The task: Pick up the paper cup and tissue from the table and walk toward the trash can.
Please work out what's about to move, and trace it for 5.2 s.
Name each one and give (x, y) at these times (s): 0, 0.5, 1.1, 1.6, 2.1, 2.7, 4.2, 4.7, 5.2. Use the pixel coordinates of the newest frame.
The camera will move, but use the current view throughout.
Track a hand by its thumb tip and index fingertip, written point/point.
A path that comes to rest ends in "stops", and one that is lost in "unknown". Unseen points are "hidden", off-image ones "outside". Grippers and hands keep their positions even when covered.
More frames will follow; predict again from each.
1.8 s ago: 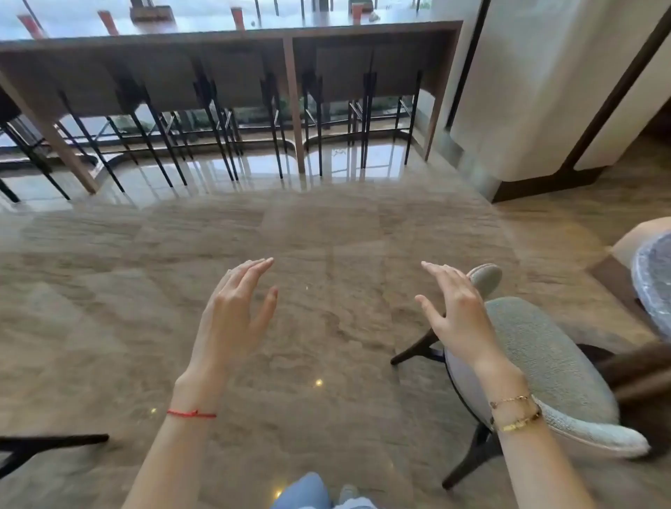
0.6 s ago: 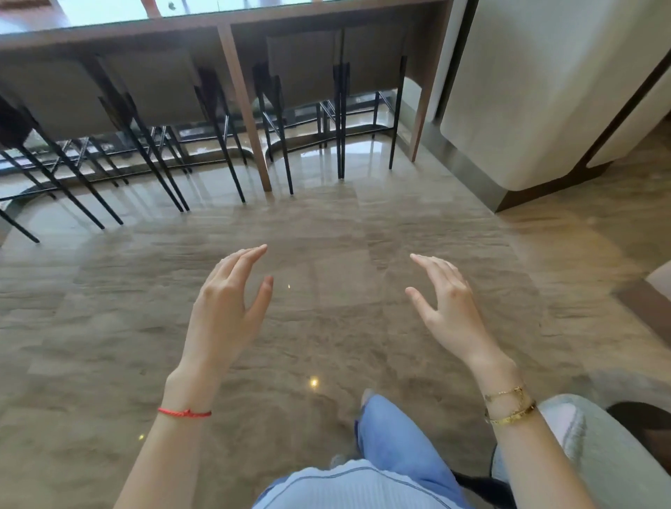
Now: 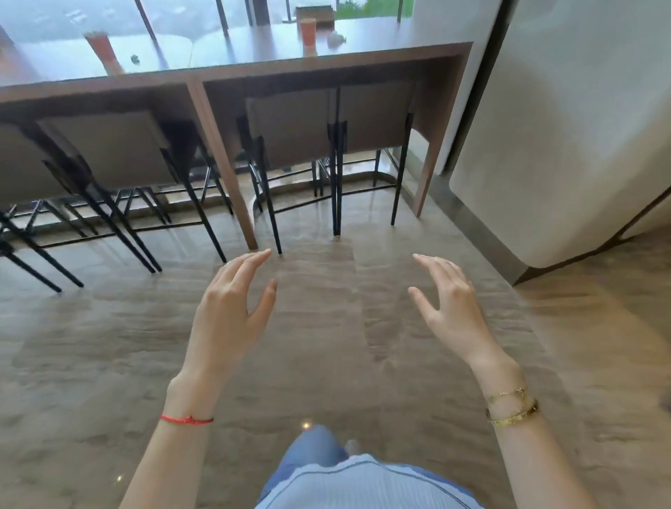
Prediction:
red paper cup: (308, 33) (308, 33) (308, 33) (308, 33) (308, 33) (311, 27) (369, 99) (317, 196) (255, 386)
crumpled white tissue: (335, 40) (335, 40) (335, 40) (335, 40) (335, 40) (341, 35) (368, 138) (239, 262) (105, 455)
left hand: (273, 283)/(267, 251) (295, 145)/(290, 129) (299, 59)/(295, 48) (309, 24)/(293, 6) (316, 31)/(293, 14) (317, 29)/(305, 17) (353, 102)/(370, 84) (291, 195)/(322, 181) (226, 364)/(271, 381)
right hand: (412, 288)/(417, 256) (382, 160)/(386, 141) (360, 72)/(363, 59) (350, 27)/(352, 17) (331, 34)/(335, 26) (341, 35)/(340, 33) (361, 136)/(370, 130) (239, 254)/(246, 259) (116, 436)/(107, 464)

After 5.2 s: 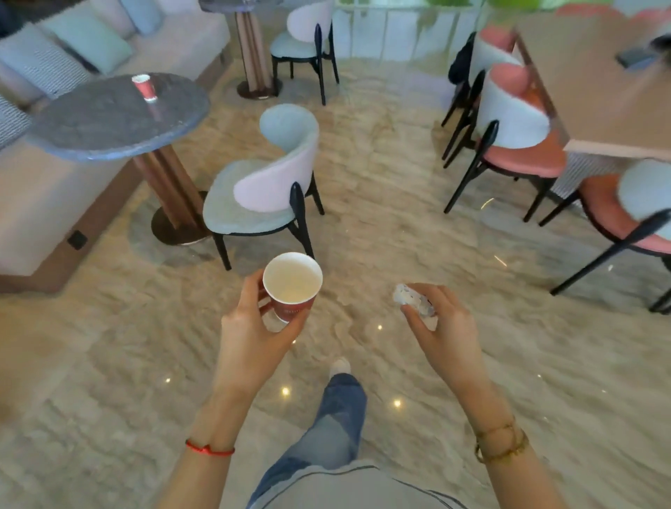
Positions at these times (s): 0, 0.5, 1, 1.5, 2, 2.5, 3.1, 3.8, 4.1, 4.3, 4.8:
red paper cup: (292, 285) (349, 125) (387, 58) (396, 26) outside outside outside outside outside outside (489, 8)
crumpled white tissue: (412, 299) (435, 147) (448, 82) (445, 41) (443, 1) outside outside outside outside outside (495, 13)
left hand: (310, 315)/(276, 272) (359, 144)/(341, 117) (396, 73)/(383, 52) (404, 34)/(391, 22) outside outside outside outside outside outside (488, 6)/(488, 4)
right hand: (406, 309)/(407, 289) (427, 156)/(431, 143) (443, 90)/(446, 82) (441, 47)/(443, 42) (440, 6)/(442, 3) outside outside outside outside outside (497, 12)/(500, 15)

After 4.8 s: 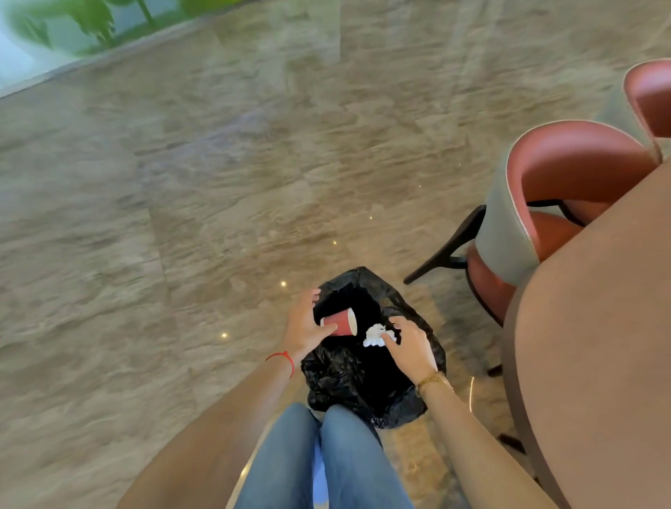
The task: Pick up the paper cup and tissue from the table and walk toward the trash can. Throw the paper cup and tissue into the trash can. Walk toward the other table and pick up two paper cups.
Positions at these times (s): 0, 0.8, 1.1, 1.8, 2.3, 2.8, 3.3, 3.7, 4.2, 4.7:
left hand: (337, 326)/(320, 293) (267, 329)/(262, 285) (299, 348)/(300, 294) outside unknown
right hand: (384, 333)/(390, 319) (433, 345)/(442, 305) (475, 388)/(493, 343) outside unknown

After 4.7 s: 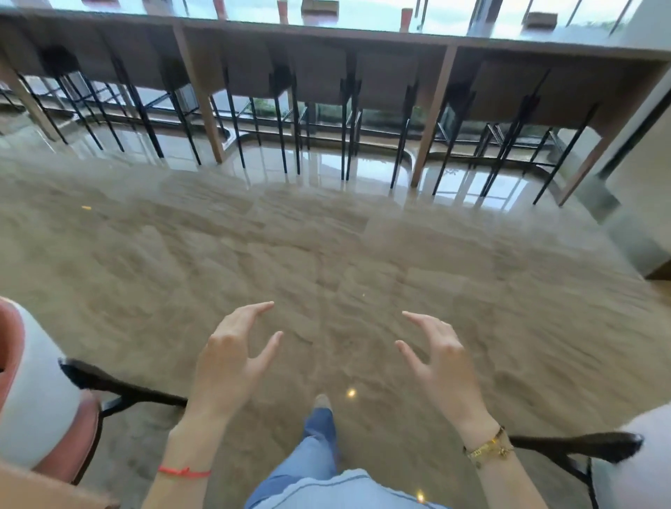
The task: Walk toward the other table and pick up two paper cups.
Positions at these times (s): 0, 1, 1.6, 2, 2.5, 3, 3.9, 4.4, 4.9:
red paper cup: (406, 19) (406, 19) (406, 19) (406, 19) (406, 19) (406, 19) (408, 17) (402, 9) (368, 10)
left hand: (278, 338)/(272, 308) (301, 110)/(298, 99) (308, 69)/(305, 62) (317, 45)/(316, 38) (347, 28)/(347, 23) (371, 15)/(371, 9) (407, 17)/(405, 10) (403, 9)/(400, 3) (368, 11)/(360, 4)
right hand: (399, 344)/(403, 315) (358, 118)/(361, 108) (350, 77)/(353, 71) (353, 55)/(357, 50) (378, 35)/(382, 30) (401, 20)/(405, 16) (420, 17)/(418, 17) (401, 3)/outside (366, 10)/(370, 2)

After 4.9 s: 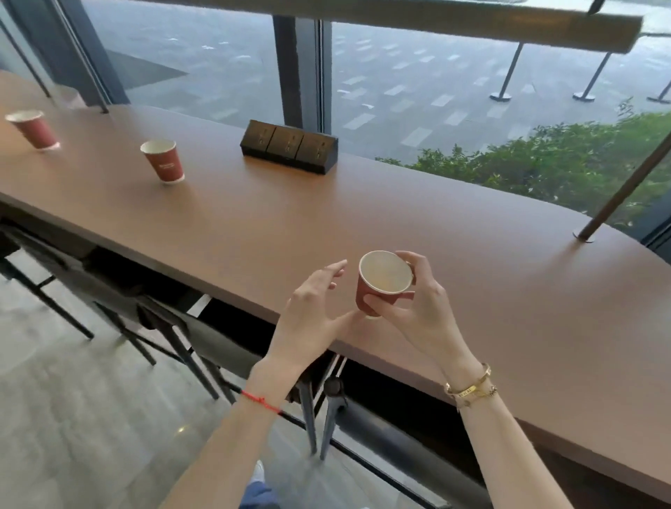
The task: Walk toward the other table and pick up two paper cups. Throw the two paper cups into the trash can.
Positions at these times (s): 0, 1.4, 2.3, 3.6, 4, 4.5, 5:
red paper cup: (382, 282) (204, 170) (95, 255) hidden hidden hidden hidden
red paper cup: (164, 162) (166, 155) outside hidden hidden hidden hidden
left hand: (370, 310)/(347, 258) (168, 164)/(151, 149) outside unknown
right hand: (366, 298)/(393, 257) (190, 177)/(217, 155) (81, 276)/(103, 229) unknown

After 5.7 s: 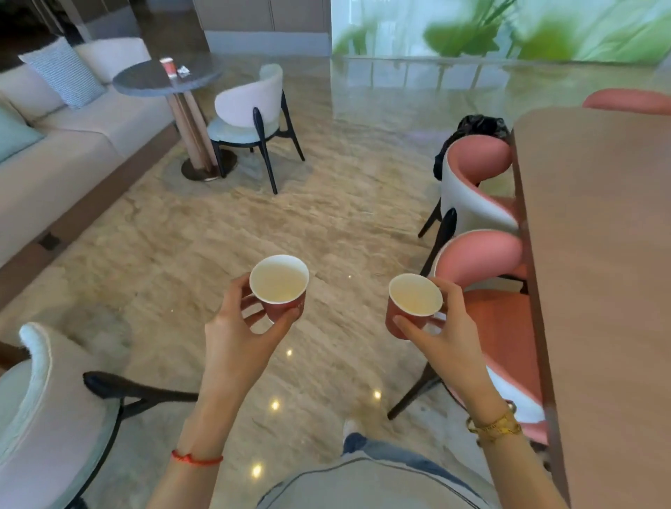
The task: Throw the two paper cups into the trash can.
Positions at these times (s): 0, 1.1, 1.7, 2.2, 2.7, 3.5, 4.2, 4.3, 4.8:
red paper cup: (412, 305) (408, 95) (442, 48) (470, 43) (500, 59) (489, 85) hidden hidden hidden
red paper cup: (280, 287) (359, 68) (405, 30) (442, 26) (482, 55) (490, 82) hidden hidden hidden
left hand: (299, 315)/(263, 278) (364, 79)/(354, 63) (408, 39)/(401, 27) (443, 33)/(442, 23) (481, 57)/(482, 53) (488, 73)/(490, 73) (491, 34)/(496, 33) (487, 35)/(494, 34) (474, 38)/(484, 37)
right hand: (395, 322)/(424, 282) (398, 97)/(417, 85) (434, 50)/(451, 40) (462, 45)/(480, 38) (492, 59)/(508, 57) (505, 80)/(514, 83) (512, 49)/(523, 47) (506, 47)/(518, 46) (464, 53)/(475, 51)

